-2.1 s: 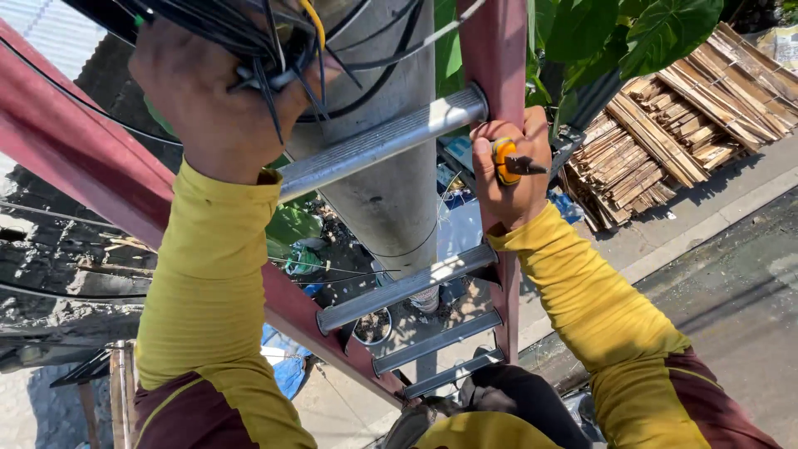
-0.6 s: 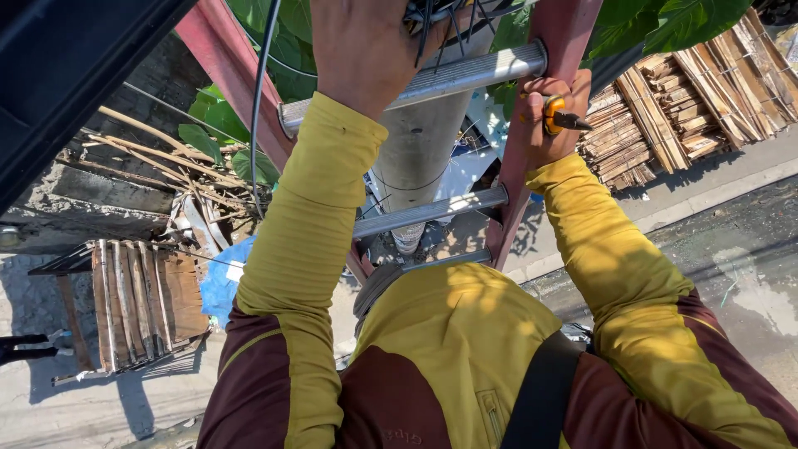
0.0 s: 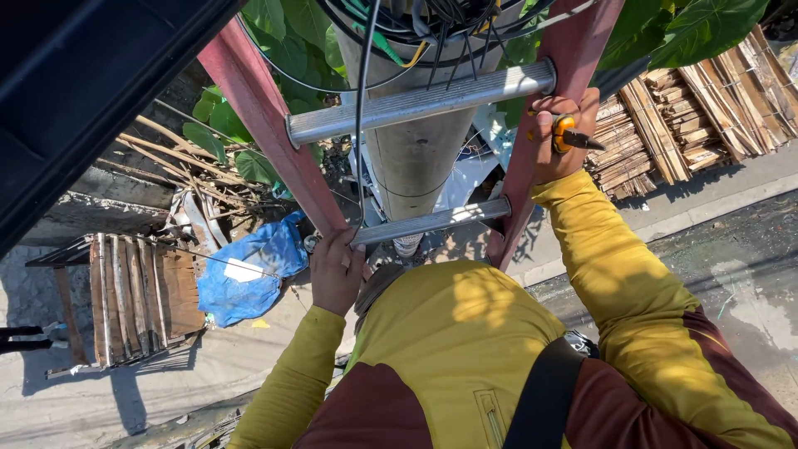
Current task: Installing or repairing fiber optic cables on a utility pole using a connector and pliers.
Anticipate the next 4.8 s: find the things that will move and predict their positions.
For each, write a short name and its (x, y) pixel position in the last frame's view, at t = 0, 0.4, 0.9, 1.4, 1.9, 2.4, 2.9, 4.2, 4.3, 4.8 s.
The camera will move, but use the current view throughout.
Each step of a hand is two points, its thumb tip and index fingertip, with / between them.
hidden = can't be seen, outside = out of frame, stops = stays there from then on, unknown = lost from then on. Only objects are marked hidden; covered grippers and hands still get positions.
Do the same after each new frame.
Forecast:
orange and black long-nose pliers: (566, 136) (564, 150) (459, 238) (487, 218) (471, 220) (491, 183) (466, 207) (451, 199) (451, 200) (446, 204)
thin black fiber optic cable: (360, 112) (137, 260) (189, 224) (190, 280) (194, 307) (127, 378) (193, 370) (183, 363) (179, 369) (173, 367)
left hand: (368, 254)/(331, 222) (361, 234)/(374, 234) (261, 205)/(301, 209) (385, 307)/(384, 309) (402, 222)/(406, 219) (409, 204)/(419, 194) (405, 198)/(417, 194) (424, 207)/(430, 200) (422, 206)/(429, 200) (425, 209)/(427, 207)
right hand: (544, 113)/(541, 113) (544, 131)/(541, 131) (439, 269)/(435, 272) (481, 220)/(477, 200) (480, 235)/(466, 212) (476, 209)/(470, 191) (462, 224)/(465, 201) (455, 220)/(458, 198) stops

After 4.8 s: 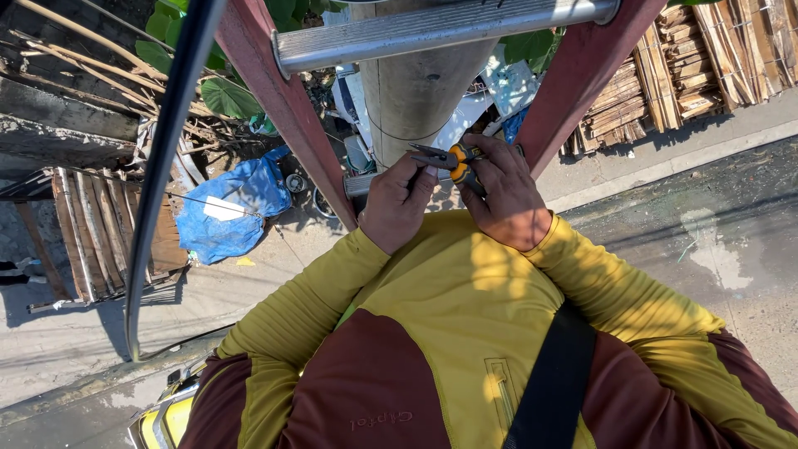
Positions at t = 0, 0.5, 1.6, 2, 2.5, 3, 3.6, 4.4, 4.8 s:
orange and black long-nose pliers: (456, 163) (457, 165) (451, 168) (451, 170) (457, 164) (483, 158) (482, 165) (482, 172) (489, 171)
thin black fiber optic cable: (132, 343) (96, 364) (91, 367) (93, 369) (99, 363) (190, 369) (164, 354) (154, 357) (186, 337)
left hand: (432, 168)/(435, 165) (432, 171)/(432, 171) (431, 169)/(432, 165) (431, 171)/(434, 166) (436, 171)/(436, 166) (424, 164)/(425, 160) (419, 169)/(417, 167) (419, 170)/(419, 158) (420, 177)/(416, 167)
right hand: (464, 188)/(468, 160) (463, 190)/(466, 161) (458, 194)/(460, 168) (454, 191)/(468, 154) (461, 187)/(458, 161) (495, 186)/(502, 163) (490, 195)/(502, 166) (487, 200)/(502, 171) (499, 198)/(516, 173)

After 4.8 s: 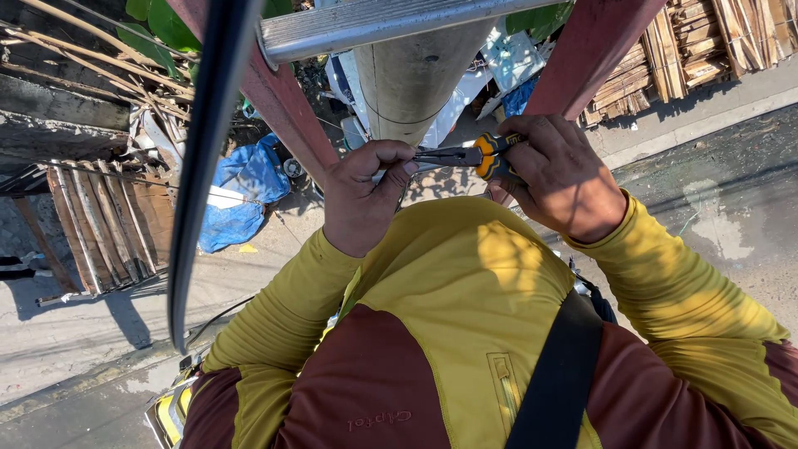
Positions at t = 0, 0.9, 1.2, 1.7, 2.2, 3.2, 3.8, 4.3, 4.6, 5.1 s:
orange and black long-nose pliers: (484, 156) (484, 165) (483, 166) (505, 130) (488, 123) (468, 131) (469, 122) (475, 134) (473, 131) (463, 140)
thin black fiber optic cable: (177, 339) (176, 333) (169, 314) (129, 293) (187, 273) (125, 177) (99, 194) (256, 387) (120, 153) (192, 209)
left hand: (413, 165)/(408, 155) (413, 167)/(411, 160) (414, 172)/(412, 165) (411, 165)/(414, 159) (439, 177)/(436, 172) (432, 178)/(430, 180) (436, 172)/(433, 170) (437, 175)/(434, 172) (427, 173)/(425, 165) (439, 197)/(429, 184)
right hand: (495, 183)/(512, 156) (494, 198)/(510, 167) (503, 192)/(514, 164) (509, 179)/(529, 155) (470, 179)/(462, 170) (443, 187)/(445, 175) (448, 182)/(445, 172) (448, 182)/(445, 158) (446, 184)/(447, 166) (443, 202)/(445, 183)

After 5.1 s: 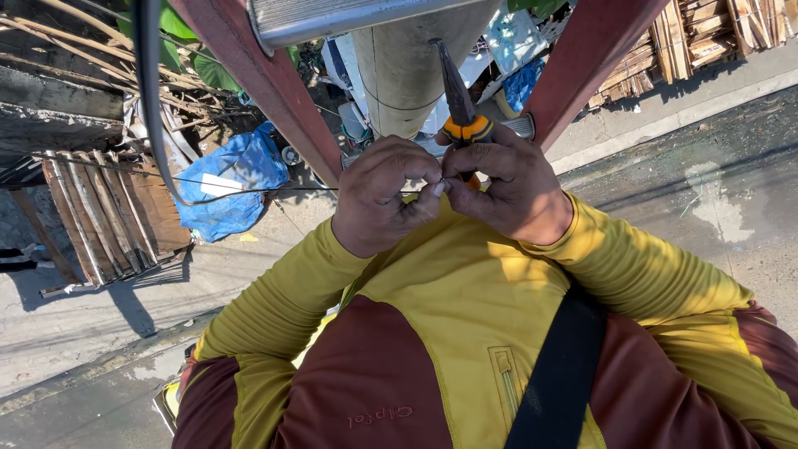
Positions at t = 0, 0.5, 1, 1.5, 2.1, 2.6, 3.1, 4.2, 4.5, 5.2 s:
orange and black long-nose pliers: (466, 127) (483, 128) (480, 128) (473, 133) (461, 140) (478, 127) (476, 132) (479, 111) (501, 147) (483, 153)
thin black fiber optic cable: (185, 203) (202, 280) (167, 225) (164, 228) (176, 226) (169, 226) (200, 281) (134, 310) (140, 163) (119, 150)
left hand: (441, 187)/(431, 173) (442, 195)/(434, 183) (443, 195)/(440, 184) (444, 199)/(441, 191) (448, 200)/(444, 200) (441, 191)/(434, 182) (450, 190)/(445, 187) (442, 173)/(428, 166) (415, 163)/(405, 147) (415, 165)/(406, 148)
right hand: (446, 192)/(448, 172) (460, 186)/(458, 166) (461, 192)/(458, 170) (464, 199)/(459, 181) (463, 206)/(462, 198) (463, 192)/(458, 172) (462, 195)/(460, 178) (464, 176)/(472, 146) (497, 172)/(515, 125) (497, 178)/(503, 142)

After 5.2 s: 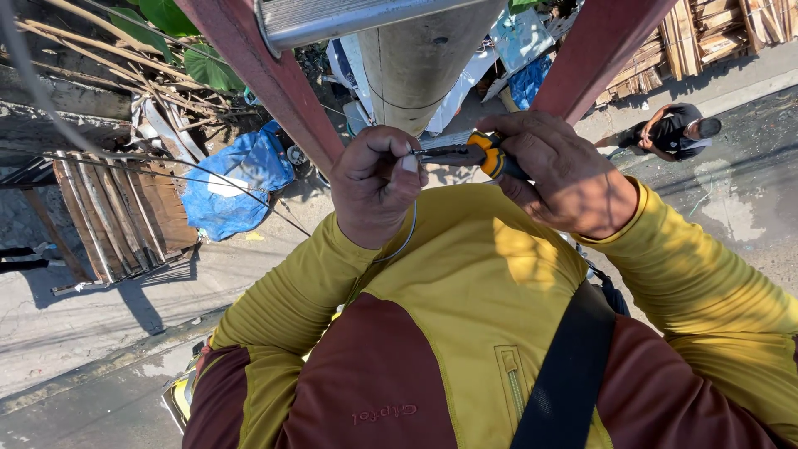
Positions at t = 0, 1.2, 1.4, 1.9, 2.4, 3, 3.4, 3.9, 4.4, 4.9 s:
orange and black long-nose pliers: (483, 153) (501, 170) (498, 165) (499, 171) (501, 179) (497, 202) (502, 186) (488, 191) (477, 187) (477, 178)
thin black fiber optic cable: (125, 156) (77, 354) (109, 214) (116, 155) (118, 255) (110, 353) (178, 266) (141, 324) (120, 164) (100, 224)
left hand: (414, 167)/(405, 150) (444, 197)/(433, 190) (424, 176)/(415, 170) (421, 177)/(414, 172) (428, 181)/(420, 181) (426, 185)/(415, 183) (434, 169)/(425, 158) (428, 154)/(422, 152) (413, 143)/(414, 141) (408, 126)/(412, 125)
right hand: (497, 178)/(501, 143) (523, 183)/(525, 153) (525, 194)/(513, 149) (522, 197)/(522, 156) (522, 203)/(519, 162) (506, 211)/(506, 203) (510, 197)/(519, 200) (497, 214)/(495, 187) (479, 209)/(474, 183) (477, 202)/(472, 183)

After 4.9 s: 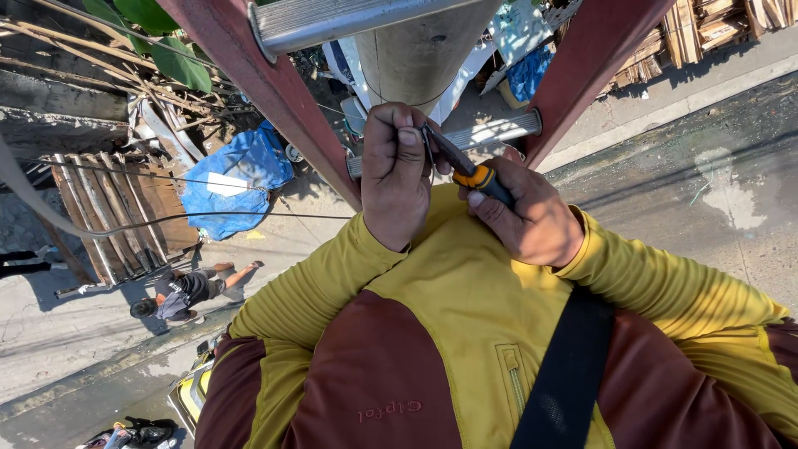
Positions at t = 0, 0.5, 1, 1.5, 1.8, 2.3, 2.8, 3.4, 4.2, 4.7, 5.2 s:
orange and black long-nose pliers: (474, 177) (473, 180) (473, 176) (478, 163) (499, 181) (493, 92) (500, 84) (494, 80) (496, 78) (517, 80) (529, 78)
thin black fiber optic cable: (94, 234) (85, 337) (95, 248) (149, 316) (231, 328) (256, 303) (160, 311) (240, 306) (219, 327) (165, 362) (134, 295)
left hand: (403, 127)/(407, 126) (418, 142)/(419, 131) (381, 129)/(385, 129) (284, 104)/(294, 102) (328, 104)/(313, 101) (419, 128)/(422, 119) (408, 121)/(412, 117) (451, 155)/(455, 129) (419, 133)/(423, 118) (374, 128)/(377, 126) (361, 128)/(369, 124)
right hand: (474, 202)/(469, 182) (473, 201)/(470, 185) (476, 195)/(469, 182) (482, 181)/(471, 173) (518, 200)/(513, 170) (461, 166)/(458, 130) (464, 149)/(466, 134) (474, 136)/(472, 127) (476, 130)/(472, 124) (493, 132)/(492, 125) (505, 130)/(504, 123)

